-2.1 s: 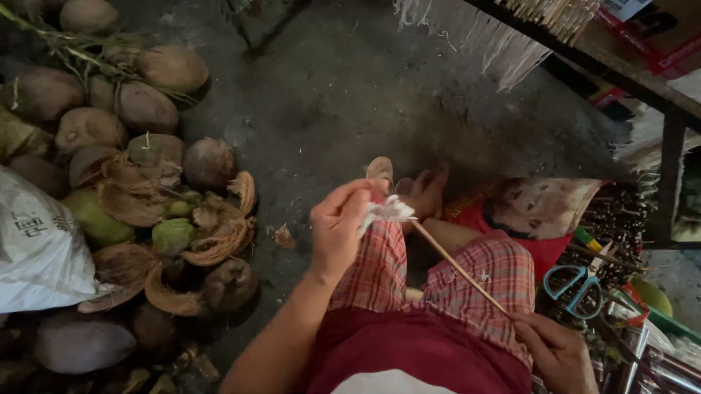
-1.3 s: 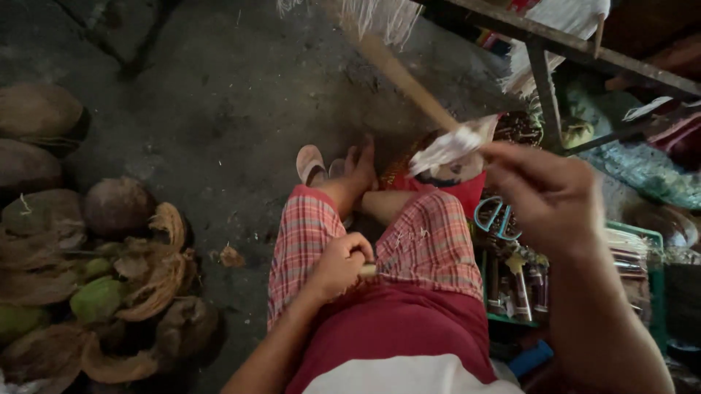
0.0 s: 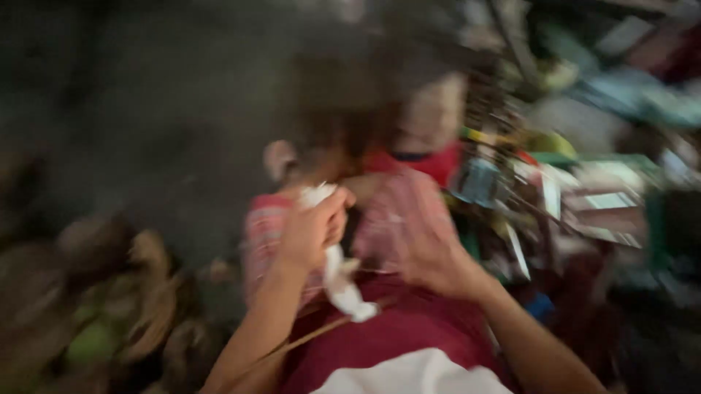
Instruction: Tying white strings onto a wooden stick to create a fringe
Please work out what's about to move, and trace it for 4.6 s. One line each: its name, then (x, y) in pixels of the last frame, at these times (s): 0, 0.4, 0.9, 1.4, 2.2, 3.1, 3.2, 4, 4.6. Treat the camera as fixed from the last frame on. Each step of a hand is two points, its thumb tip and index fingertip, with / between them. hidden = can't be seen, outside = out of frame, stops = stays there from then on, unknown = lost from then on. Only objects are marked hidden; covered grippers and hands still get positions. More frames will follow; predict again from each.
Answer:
long thin wooden stick: (318, 332) (355, 322) (352, 322) (333, 333) (324, 338) (319, 336) (324, 332) stops
bundle of white strings: (334, 263) (327, 293) (344, 276) (386, 271) (394, 280) stops
blue-handled scissors: (479, 175) (432, 162) (489, 196) (464, 278) (453, 278) stops
left hand: (342, 193)/(351, 202) (347, 251)/(351, 263) (367, 239)/(370, 250) (419, 250)/(412, 260) (427, 277)/(423, 289) (421, 284)/(414, 295) (420, 285)/(415, 295) (413, 287)/(412, 297) (414, 285)/(406, 293)
right hand: (416, 276)/(418, 275) (426, 167)/(441, 155) (469, 174)/(482, 177) (449, 304)/(447, 245) (443, 318)/(435, 245) (450, 321)/(438, 251) (443, 319)/(429, 248) (439, 315)/(434, 260) (444, 322)/(431, 259)

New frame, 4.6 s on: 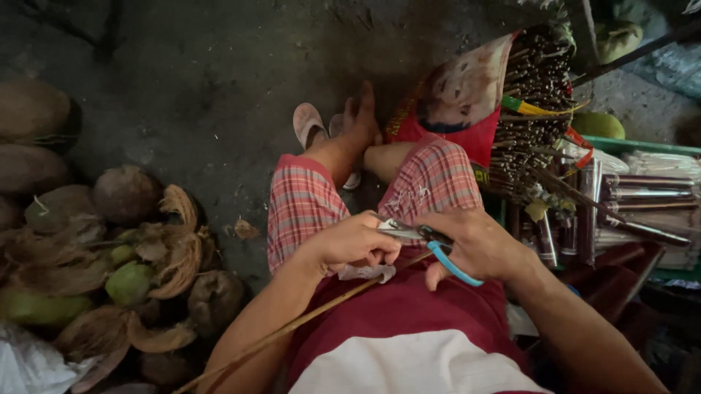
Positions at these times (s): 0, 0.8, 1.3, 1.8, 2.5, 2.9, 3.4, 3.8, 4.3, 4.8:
long thin wooden stick: (307, 316) (306, 314) (302, 316) (372, 287) (348, 270) (314, 272) (318, 55) (400, 115) (296, 173) (310, 161)
bundle of white strings: (373, 254) (373, 254) (371, 253) (390, 260) (368, 246) (353, 235) (343, 110) (350, 175) (353, 166) (365, 169)
blue-handled scissors: (432, 244) (424, 237) (427, 235) (478, 186) (523, 167) (534, 173) stops
left hand: (397, 256)/(390, 266) (390, 256)/(383, 265) (389, 253)/(383, 260) (400, 253)/(389, 258) (381, 253)/(375, 256) (373, 238)/(364, 239) (340, 160)/(344, 145) (338, 180)/(337, 172) (347, 170)/(332, 165) (351, 167)/(336, 140)
right hand: (430, 292)/(412, 227) (411, 274)/(407, 225) (415, 274)/(415, 225) (457, 196)/(472, 168) (510, 179)/(534, 176) (402, 219)/(398, 205) (368, 185)/(353, 184) (426, 135)/(422, 149) (434, 121)/(438, 128) (383, 162)/(377, 157)

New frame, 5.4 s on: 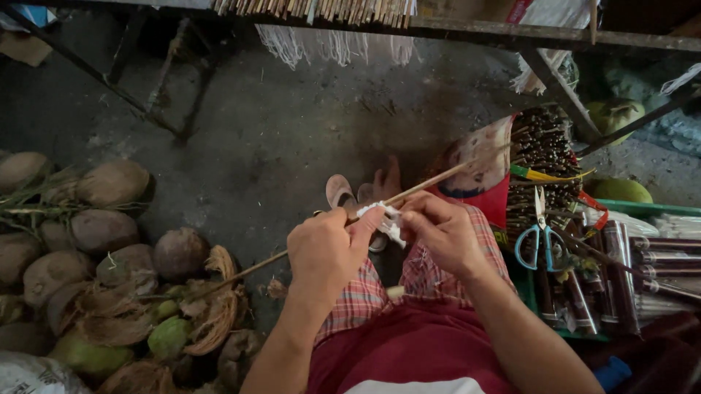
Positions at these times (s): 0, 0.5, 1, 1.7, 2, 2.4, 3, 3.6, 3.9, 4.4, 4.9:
long thin wooden stick: (340, 223) (338, 232) (342, 230) (340, 229) (338, 233) (337, 238) (340, 238) (333, 230) (338, 232) (337, 234) (336, 239)
left hand: (382, 219)/(347, 237) (394, 221)/(360, 243) (382, 221)/(351, 245) (380, 216)/(351, 242) (382, 220)/(347, 239) (385, 224)/(350, 247) (387, 223)/(353, 246) (363, 220)/(352, 229) (365, 219)/(355, 234) (380, 222)/(350, 241) (383, 223)/(356, 245)
right hand: (400, 214)/(398, 221) (393, 215)/(389, 215) (404, 207)/(402, 214) (393, 223)/(394, 218) (405, 211)/(399, 208) (408, 207)/(404, 208) (378, 230)/(387, 218) (407, 214)/(400, 218) (391, 223)/(383, 207) (398, 216)/(393, 214) (389, 228)/(386, 220)

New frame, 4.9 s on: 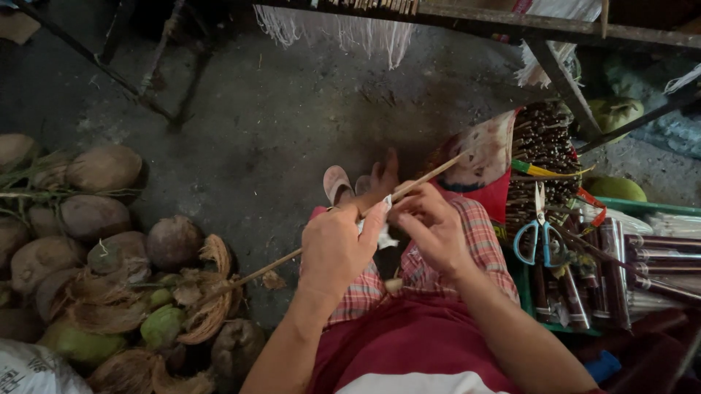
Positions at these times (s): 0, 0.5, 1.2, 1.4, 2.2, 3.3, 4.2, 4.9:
long thin wooden stick: (340, 228) (345, 226) (346, 230) (346, 231) (346, 228) (335, 209) (331, 221) (341, 221)
bundle of white strings: (382, 222) (384, 228) (391, 228) (394, 213) (379, 225) (365, 218) (378, 231) (380, 223)
left hand: (389, 213)/(359, 235) (384, 211)/(358, 233) (397, 217)/(358, 238) (396, 220)/(358, 244) (385, 212)/(355, 241) (366, 193)/(344, 232) (371, 207)/(345, 233) (377, 212)/(350, 237)
right hand: (394, 218)/(391, 210) (392, 217)/(390, 212) (397, 208)/(392, 213) (413, 200)/(405, 209) (386, 235)/(390, 239) (385, 216)/(387, 213) (388, 216)/(390, 214) (400, 210)/(396, 205)

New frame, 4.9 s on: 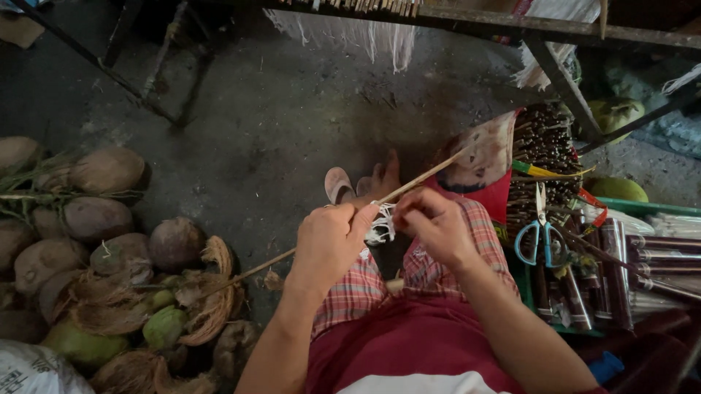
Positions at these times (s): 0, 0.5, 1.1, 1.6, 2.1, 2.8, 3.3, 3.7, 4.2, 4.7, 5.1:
long thin wooden stick: (342, 223) (337, 230) (343, 228) (344, 226) (348, 207) (341, 222) (338, 218) (337, 222) stops
left hand: (377, 213)/(350, 239) (380, 215)/(353, 242) (383, 221)/(354, 234) (382, 212)/(358, 231) (375, 198)/(360, 218) (375, 217)/(349, 243) (372, 211)/(353, 236) (376, 208)/(353, 236) (378, 212)/(355, 232) (374, 218)/(351, 239) (374, 216)/(352, 241)
right hand: (400, 211)/(396, 207) (384, 224)/(386, 215) (390, 203)/(387, 207) (406, 193)/(397, 204) (370, 253)/(369, 247) (377, 224)/(372, 219) (408, 201)/(407, 203) (412, 198)/(410, 201) (420, 192)/(420, 197) (439, 182)/(436, 184) (408, 205)/(409, 188)

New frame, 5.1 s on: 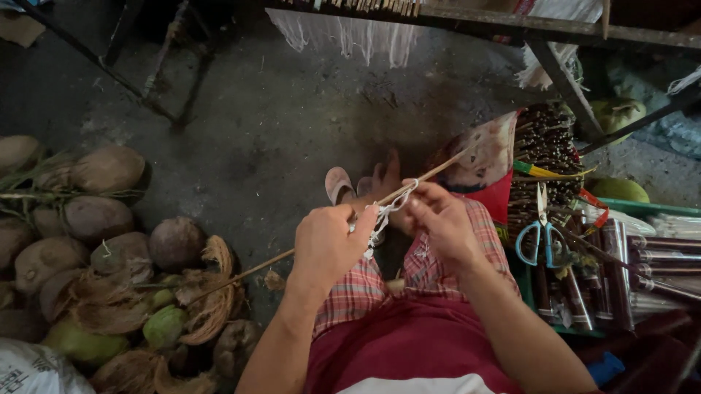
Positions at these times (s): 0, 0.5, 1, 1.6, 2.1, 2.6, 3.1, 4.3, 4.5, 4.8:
long thin wooden stick: (340, 224) (343, 226) (341, 224) (329, 217) (308, 203) (324, 219) (327, 220) stops
bundle of white strings: (383, 216) (387, 216) (383, 217) (372, 223) (344, 219) (362, 221) (367, 224) (374, 223) stops
left hand: (376, 215)/(354, 240) (380, 216)/(355, 241) (374, 215)/(352, 240) (360, 215)/(335, 229) (345, 198)/(314, 221) (361, 204)/(338, 231) (364, 203)/(341, 227) (369, 208)/(350, 232) (369, 211)/(353, 231) (360, 218)/(359, 203)
right hand: (410, 204)/(410, 187) (405, 203)/(404, 199) (437, 182)/(427, 190) (439, 182)/(433, 184) (400, 241)/(399, 241) (370, 225)/(367, 219) (394, 201)/(389, 199) (388, 210)/(390, 214) (398, 198)/(396, 203) (408, 194)/(406, 197)

